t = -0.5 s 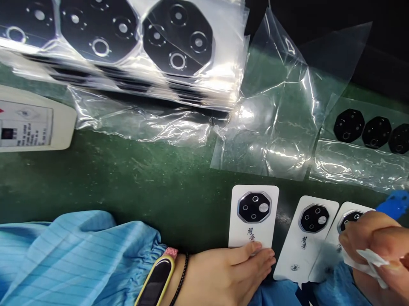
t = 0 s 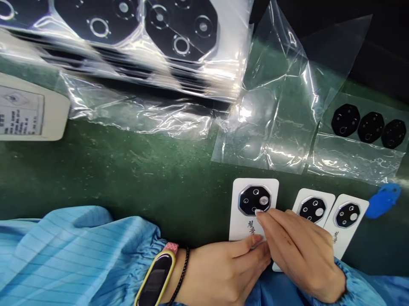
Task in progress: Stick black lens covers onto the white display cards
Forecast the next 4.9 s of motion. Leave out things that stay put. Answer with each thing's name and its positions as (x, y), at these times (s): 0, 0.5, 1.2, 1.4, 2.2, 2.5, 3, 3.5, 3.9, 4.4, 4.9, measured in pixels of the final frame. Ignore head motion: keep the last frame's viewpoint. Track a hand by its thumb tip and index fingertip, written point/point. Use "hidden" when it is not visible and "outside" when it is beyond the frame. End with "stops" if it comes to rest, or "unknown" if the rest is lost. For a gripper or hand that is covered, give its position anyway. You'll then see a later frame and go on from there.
small folded white wipe: (259, 213) (254, 213) (264, 218) (302, 227) (373, 253) (326, 224) (323, 222) (328, 224) (319, 214) (319, 214) (335, 225)
white display card with black lens cover: (252, 226) (252, 226) (252, 226) (252, 227) (259, 217) stops
left hand: (258, 281)/(271, 264) (259, 281)/(271, 262) (258, 280)/(273, 261) (258, 279)/(273, 259) (295, 294)/(300, 277) (303, 286)/(311, 271) (302, 283)/(310, 266) (304, 286)/(313, 268) (300, 282)/(310, 267) (299, 280)/(309, 266) (312, 289)/(316, 270)
right hand: (268, 224)/(257, 217) (267, 232)/(252, 220) (282, 226)/(266, 222) (307, 227)/(297, 228) (355, 233)/(350, 234) (331, 226)/(330, 226) (328, 229)/(323, 223) (337, 231)/(327, 225) (323, 216)/(319, 213) (327, 218)/(318, 214) (353, 231)/(335, 228)

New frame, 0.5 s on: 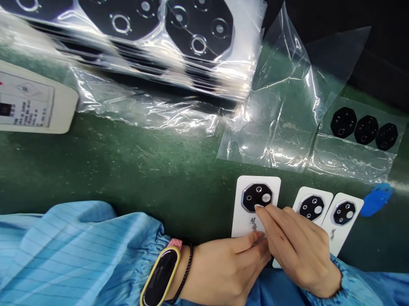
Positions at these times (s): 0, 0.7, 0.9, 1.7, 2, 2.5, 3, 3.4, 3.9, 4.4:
small folded white wipe: (259, 208) (268, 214) (305, 221) (369, 247) (325, 220) (322, 218) (327, 220) (319, 211) (320, 210) (335, 221)
white display card with black lens cover: (254, 223) (254, 223) (254, 223) (262, 214) stops
left hand: (263, 275)/(273, 257) (262, 274)/(275, 256) (261, 273)/(275, 254) (297, 286)/(301, 271) (304, 280)/(311, 266) (302, 277)/(310, 261) (305, 279)/(313, 263) (300, 276)/(310, 262) (300, 275)/(309, 261) (312, 282)/(315, 264)
right hand: (272, 226)/(257, 215) (285, 220)/(271, 217) (310, 222)/(300, 222) (352, 228)/(348, 229) (330, 222)/(329, 222) (328, 225)/(322, 220) (336, 226)/(326, 221) (323, 213)/(319, 209) (327, 214)/(319, 211) (351, 226)/(334, 223)

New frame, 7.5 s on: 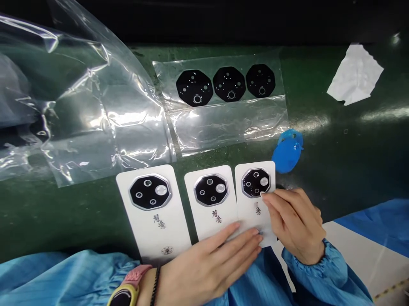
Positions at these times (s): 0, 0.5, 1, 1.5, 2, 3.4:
small folded white wipe: (263, 195) (257, 191) (256, 193) (285, 201) (289, 198) (300, 195)
left hand: (239, 267)/(257, 248) (238, 263)/(254, 242) (237, 260)/(253, 240) (236, 261)/(255, 240) (240, 256)/(259, 238) (238, 257)/(257, 237)
right hand: (269, 195)/(262, 197) (264, 194)/(254, 194) (267, 197)/(257, 196) (281, 192)/(271, 196) (281, 193)/(278, 193) (296, 192)/(291, 192)

